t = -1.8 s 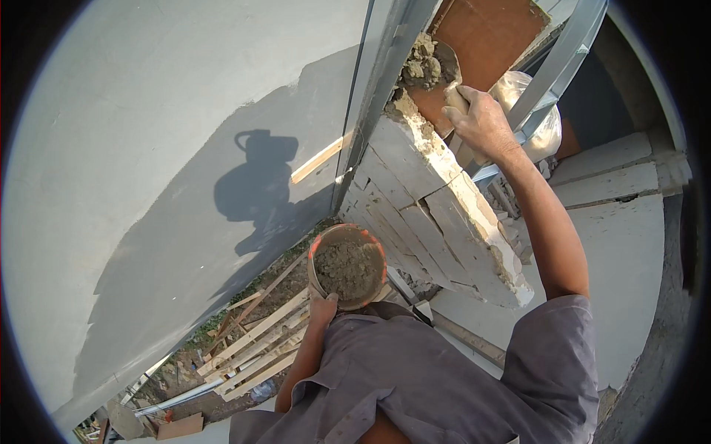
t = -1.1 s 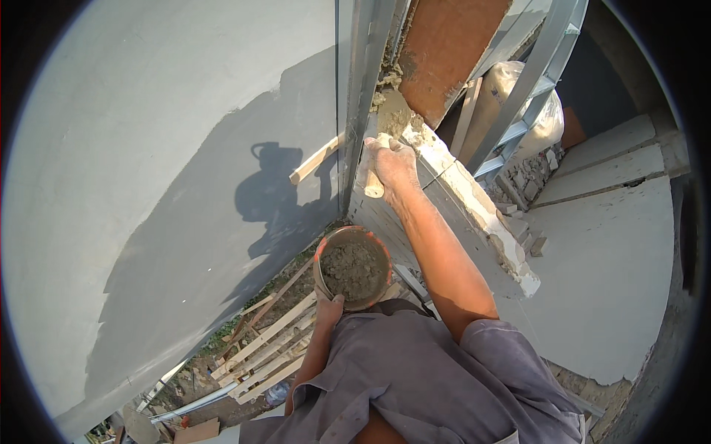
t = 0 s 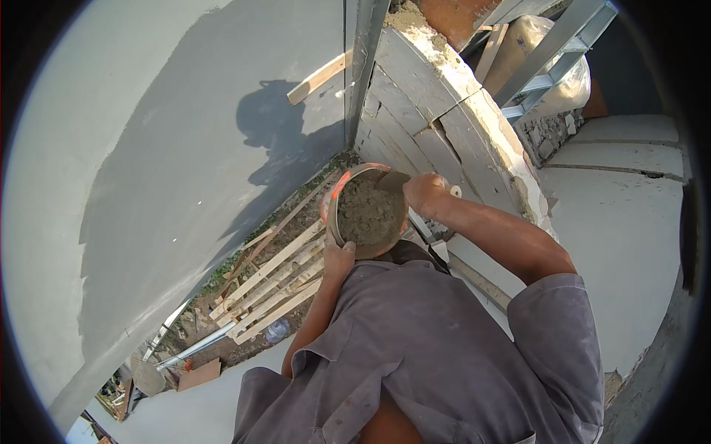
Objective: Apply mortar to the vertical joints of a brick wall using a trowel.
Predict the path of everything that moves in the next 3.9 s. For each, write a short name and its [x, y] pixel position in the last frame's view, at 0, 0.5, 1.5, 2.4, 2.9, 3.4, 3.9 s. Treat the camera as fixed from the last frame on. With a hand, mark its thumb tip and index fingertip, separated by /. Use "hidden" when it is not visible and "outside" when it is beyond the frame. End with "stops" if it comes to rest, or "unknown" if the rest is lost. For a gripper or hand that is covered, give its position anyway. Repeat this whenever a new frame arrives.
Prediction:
trowel with wooden handle: [404, 183] [382, 248] [488, 88] [419, 37] [392, 187] [398, 203] [375, 233]
orange mortar bucket: [366, 211] [363, 225] [348, 194] [341, 193] [349, 189] [369, 218] [361, 204]
left hand: [349, 242]/[326, 221] [346, 255]/[327, 229] [332, 226]/[316, 209] [324, 226]/[307, 208] [319, 213]/[315, 196] [342, 252]/[329, 218] [336, 241]/[319, 213]
right hand: [424, 201]/[423, 198] [394, 256]/[399, 256] [501, 128]/[503, 135] [384, 46]/[386, 57] [396, 214]/[396, 209] [413, 228]/[413, 226] [392, 253]/[396, 251]

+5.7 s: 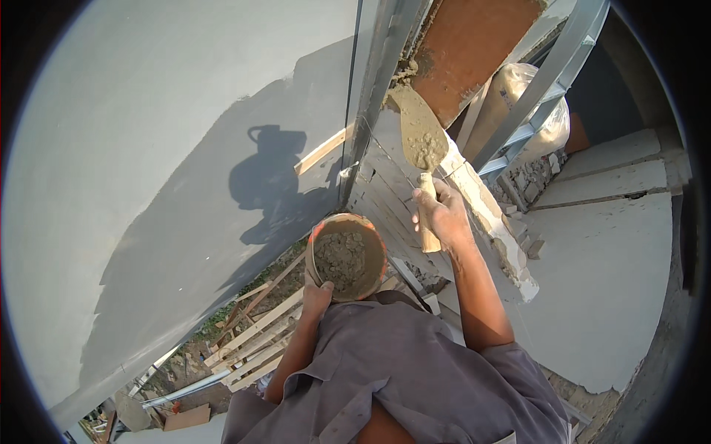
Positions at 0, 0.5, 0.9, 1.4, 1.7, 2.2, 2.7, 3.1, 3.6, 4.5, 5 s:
trowel with wooden handle: [425, 159] [386, 259] [394, 289] [369, 289] [391, 275] [472, 130] [445, 142] [433, 146] [353, 264] [320, 309] [439, 211]
orange mortar bucket: [345, 258] [359, 269] [364, 282] [362, 264] [358, 244] [369, 226] [341, 258] [346, 264] [336, 268] [312, 275] [357, 231]
left hand: [326, 284]/[310, 265] [343, 296]/[324, 267] [343, 321]/[333, 288] [332, 290]/[326, 268] [335, 269]/[335, 259] [347, 261]/[346, 250] [327, 291]/[322, 281] [331, 298]/[333, 290] [314, 294]/[306, 274] [280, 306]/[275, 276] [329, 268]/[322, 243]
right hand: [415, 191]/[415, 189] [403, 282]/[404, 278] [404, 296]/[410, 297] [389, 308]/[394, 307] [408, 301]/[410, 300] [481, 164]/[478, 167] [434, 172]/[433, 174] [418, 175]/[418, 175] [378, 292]/[373, 277] [338, 338]/[331, 330] [450, 248]/[441, 238]

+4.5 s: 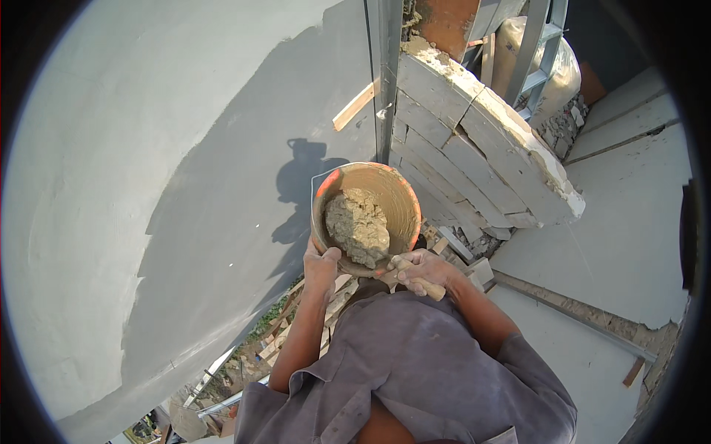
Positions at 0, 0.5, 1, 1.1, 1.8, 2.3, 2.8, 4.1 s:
trowel with wooden handle: [378, 250] [469, 117] [436, 28] [448, 61] [328, 260] [360, 246] [398, 230] [416, 76]
orange mortar bucket: [366, 218] [401, 173] [377, 226] [369, 238] [317, 247] [329, 234] [373, 202] [354, 249]
left hand: [337, 253]/[328, 226] [381, 210]/[370, 191] [370, 260]/[354, 249] [362, 271]/[348, 260] [300, 282]/[290, 260] [302, 277]/[284, 240] [350, 238]/[340, 215] [345, 282]/[331, 268]
right hand: [400, 276]/[391, 272] [488, 146]/[478, 143] [430, 59]/[440, 42] [447, 103]/[449, 90] [355, 283]/[353, 275] [383, 260]/[378, 258] [424, 249]/[407, 248] [399, 90]/[400, 94]

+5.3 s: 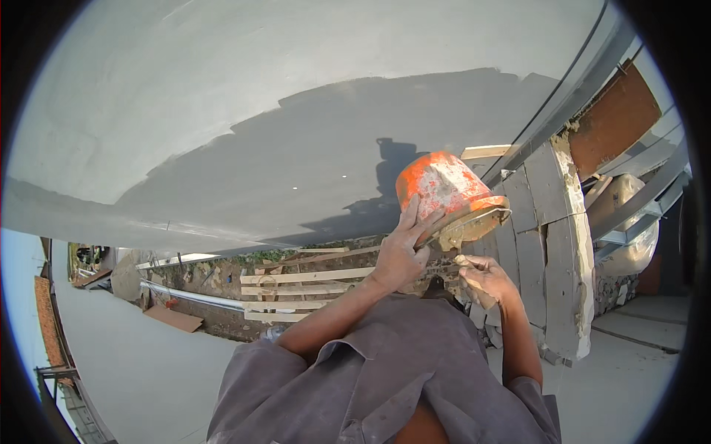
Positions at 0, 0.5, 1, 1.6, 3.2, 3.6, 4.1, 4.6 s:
trowel with wooden handle: [454, 244] [389, 255] [430, 233] [584, 156] [480, 243] [454, 318] [435, 300] [409, 329]
orange mortar bucket: [450, 200] [317, 277] [197, 260] hidden hidden hidden hidden hidden
left hand: [421, 249]/[436, 210] [316, 300]/[315, 299] [258, 260]/[263, 258] [324, 284]/[319, 280] unknown
right hand: [461, 273]/[456, 269] [422, 267]/[409, 268] [458, 273]/[439, 260] [564, 171]/[570, 174] [468, 273]/[476, 263] [442, 331]/[449, 331] [424, 322]/[431, 323] [384, 345]/[398, 346]

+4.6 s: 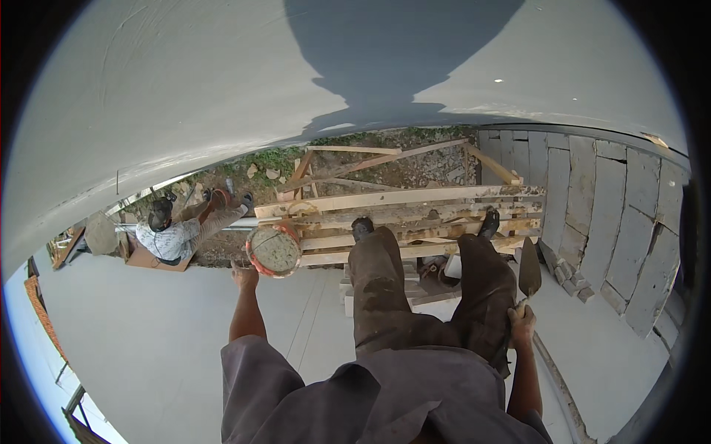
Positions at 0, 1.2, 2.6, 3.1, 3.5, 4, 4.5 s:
trowel with wooden handle: [529, 285] [541, 215] [645, 242] [588, 252] [597, 253] [655, 272] hidden
orange mortar bucket: [273, 249] [543, 220] [584, 222] [595, 233] [590, 226] [592, 218] [596, 220]
left hand: [246, 269]/[226, 265] [526, 204]/[521, 224] [569, 240]/[562, 219] [577, 262]/[569, 234] [570, 247]/[566, 225] [575, 231]/[565, 208] [578, 241]/[567, 216]
right hand: [503, 308]/[512, 304] [533, 262]/[518, 246] [639, 278]/[636, 269] [589, 275]/[586, 272] [598, 275]/[596, 273] [651, 297]/[649, 304] unknown

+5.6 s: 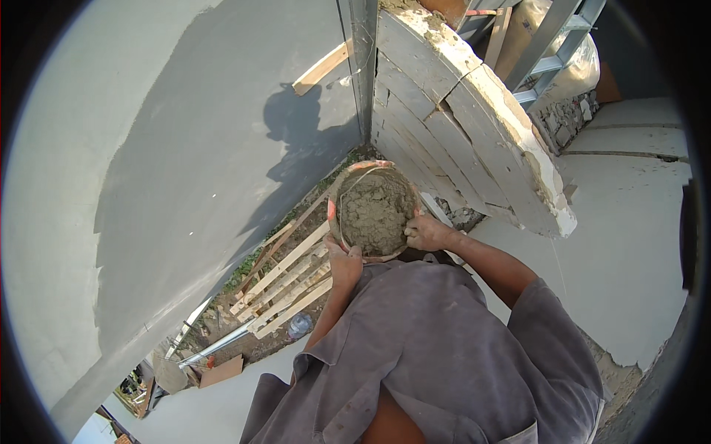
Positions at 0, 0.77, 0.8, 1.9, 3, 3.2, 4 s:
trowel with wooden handle: [397, 228] [523, 111] [532, 85] [434, 39] [388, 232] [392, 228] [473, 166]
orange mortar bucket: [373, 211] [374, 199] [372, 199] [361, 198] [370, 212] [369, 207] [376, 190]
left hand: [354, 249]/[337, 234] [351, 228]/[332, 216] [350, 229]/[331, 217] [345, 234]/[326, 224] [351, 251]/[333, 236] [347, 245]/[331, 232] [352, 217]/[335, 203]
right hand: [410, 241]/[414, 236] [556, 149]/[564, 167] [561, 119]/[570, 139] [420, 52]/[424, 63] [400, 241]/[404, 238] [406, 243]/[413, 238] [503, 205]/[509, 210]

